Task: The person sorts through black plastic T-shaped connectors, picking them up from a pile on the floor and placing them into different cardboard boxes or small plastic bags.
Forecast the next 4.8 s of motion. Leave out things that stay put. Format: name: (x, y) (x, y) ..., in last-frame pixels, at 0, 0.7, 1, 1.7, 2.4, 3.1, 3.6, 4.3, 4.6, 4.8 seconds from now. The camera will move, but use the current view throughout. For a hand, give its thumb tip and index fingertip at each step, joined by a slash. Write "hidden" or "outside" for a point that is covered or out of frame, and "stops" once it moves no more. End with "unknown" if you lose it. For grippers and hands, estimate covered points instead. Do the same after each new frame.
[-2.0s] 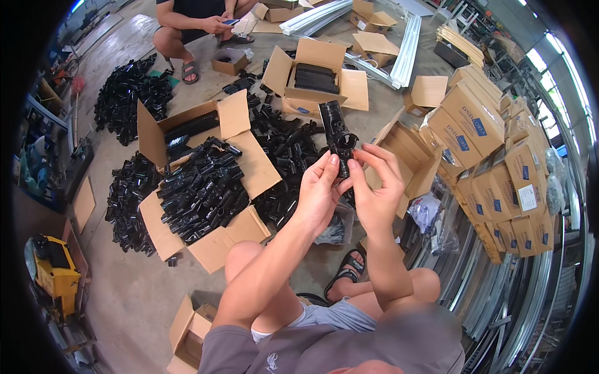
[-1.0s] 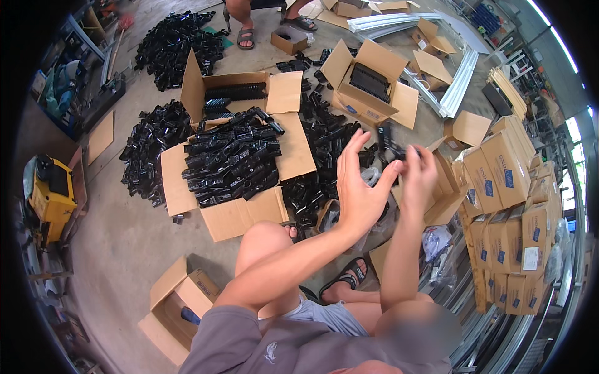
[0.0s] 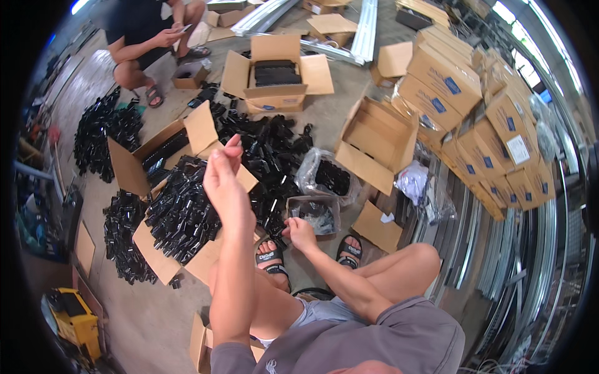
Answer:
black T-shaped connector half: hidden hidden hidden (297, 148) (312, 142) (331, 160) (323, 169) (318, 160) (327, 171) (333, 168)
left hand: (218, 149)/(239, 150) (297, 166)/(295, 160) (271, 149)/(265, 142) (320, 191)/(316, 169) (318, 191)/(313, 168) (343, 171)/(344, 169) (340, 188)/(334, 171) (333, 179)/(329, 174) (340, 193)/(317, 202) (337, 190)/(336, 188)
right hand: (289, 217)/(285, 224) (362, 158)/(369, 153) (361, 164)/(366, 156) (303, 155)/(302, 139) (318, 138)/(318, 136) (350, 165)/(341, 155) (345, 174)/(345, 155) (335, 184)/(355, 146) (353, 165)/(339, 159) (349, 169)/(344, 163)

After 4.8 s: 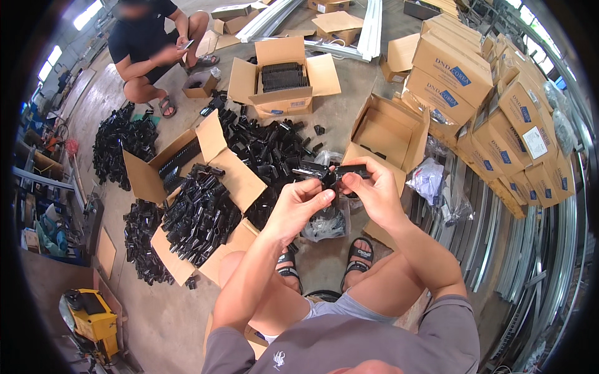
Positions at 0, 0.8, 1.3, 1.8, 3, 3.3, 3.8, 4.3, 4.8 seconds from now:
black T-shaped connector half: (329, 174) (327, 177) (322, 175) (319, 175) hidden hidden hidden (299, 162) (317, 178)
left hand: (334, 195)/(334, 194) (333, 199)/(332, 186) (329, 201)/(328, 188) (326, 199)/(323, 191) (326, 206)/(315, 191) (327, 200)/(317, 187) (316, 190)/(308, 175) (302, 176)/(294, 162) (312, 190)/(303, 178)
right hand: (344, 175)/(342, 167) (342, 172)/(344, 168) (342, 170)/(341, 168) (337, 174)/(336, 168) (357, 170)/(358, 165) (358, 180)/(358, 178) (342, 184)/(345, 177) (354, 158)/(349, 159) (335, 186)/(332, 177)

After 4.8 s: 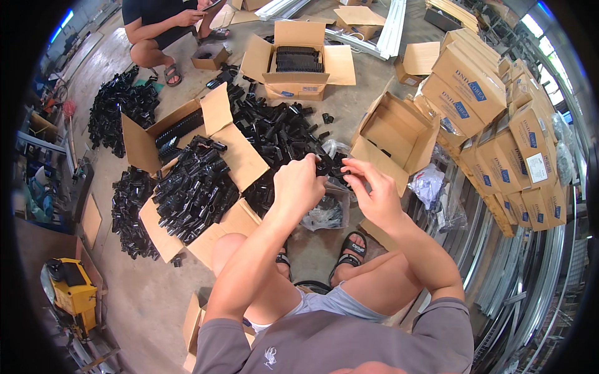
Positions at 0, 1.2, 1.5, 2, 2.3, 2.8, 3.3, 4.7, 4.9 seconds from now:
black T-shaped connector half: (329, 165) (331, 168) (332, 164) (334, 164) (338, 167) (345, 172) (339, 149) (320, 151) (323, 152)
left hand: (321, 178)/(313, 164) (328, 188)/(321, 173) (329, 182)/(322, 165) (337, 185)/(334, 173) (339, 188)/(335, 179) (347, 191)/(349, 186) (334, 154)/(346, 150) (313, 146)/(323, 143) (319, 152)/(329, 149)
right hand: (349, 176)/(347, 167) (344, 182)/(341, 170) (349, 177)/(344, 160) (357, 174)/(350, 162) (359, 171)/(355, 163) (361, 175)/(364, 156) (347, 208)/(348, 206) (329, 171)/(330, 169) (354, 156)/(351, 148)

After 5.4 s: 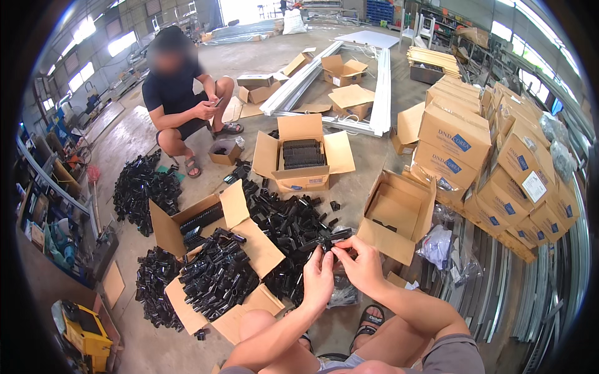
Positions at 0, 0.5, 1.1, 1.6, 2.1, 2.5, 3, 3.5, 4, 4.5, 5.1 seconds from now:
left hand: (330, 252)/(331, 242) (329, 252)/(322, 242) (330, 256)/(321, 245) (332, 257)/(322, 245) (334, 258)/(326, 247) (332, 257)/(320, 244) (329, 256)/(318, 245) (331, 255)/(319, 242) (333, 255)/(322, 243) (333, 255)/(322, 244) (333, 252)/(339, 241)

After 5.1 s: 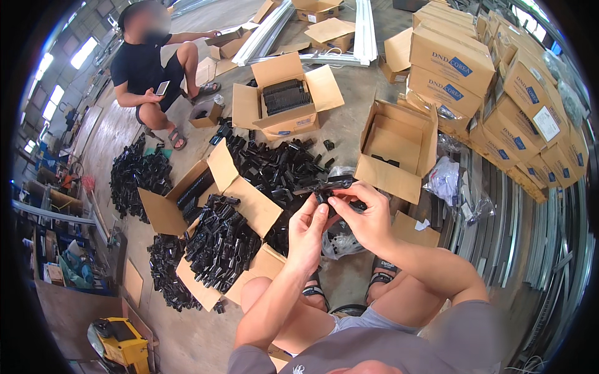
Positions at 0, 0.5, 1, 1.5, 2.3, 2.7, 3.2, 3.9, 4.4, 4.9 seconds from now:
black T-shaped connector half: (324, 187) (328, 189) (335, 198) (337, 197) (342, 207) (336, 193) (324, 202) (320, 210) stops
black T-shaped connector half: (386, 161) (386, 161) hidden hidden (383, 162) (397, 147) (346, 206) (328, 210) stops
left hand: (326, 204)/(332, 189) (335, 209)/(329, 193) (347, 220)/(338, 199) (349, 216)/(345, 199) (356, 215)/(355, 201) (345, 197)/(349, 189) (331, 215)/(324, 187) (331, 221)/(324, 193) stops
right hand: (335, 202)/(337, 190) (343, 197)/(348, 175) (352, 203)/(355, 182) (398, 153)/(400, 152) (395, 167)/(397, 164) (405, 148)/(408, 146) (377, 189)/(359, 190) (361, 203)/(349, 208) (356, 224)/(352, 205) (353, 224)/(347, 208)

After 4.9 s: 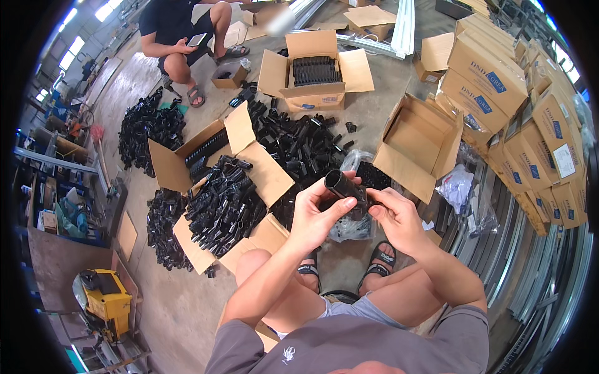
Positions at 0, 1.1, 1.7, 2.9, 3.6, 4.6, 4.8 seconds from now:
black T-shaped connector half: (343, 189) (331, 164) (335, 168) (328, 167) (346, 196) (351, 198) (352, 201)
black T-shaped connector half: (353, 189) (338, 163) (344, 166) (335, 166) (355, 194) stops
left hand: (355, 200)/(351, 173) (338, 178)/(326, 160) (341, 181)/(331, 161) (337, 178)/(335, 157) (352, 211)/(357, 185) (361, 207)/(352, 182) (358, 201)/(353, 186)
right hand: (370, 209)/(366, 191) (366, 182)/(370, 180) (364, 180)/(367, 179) (372, 161)/(374, 157) (379, 208)/(384, 200) (360, 192)/(369, 194) (362, 192)/(372, 200)

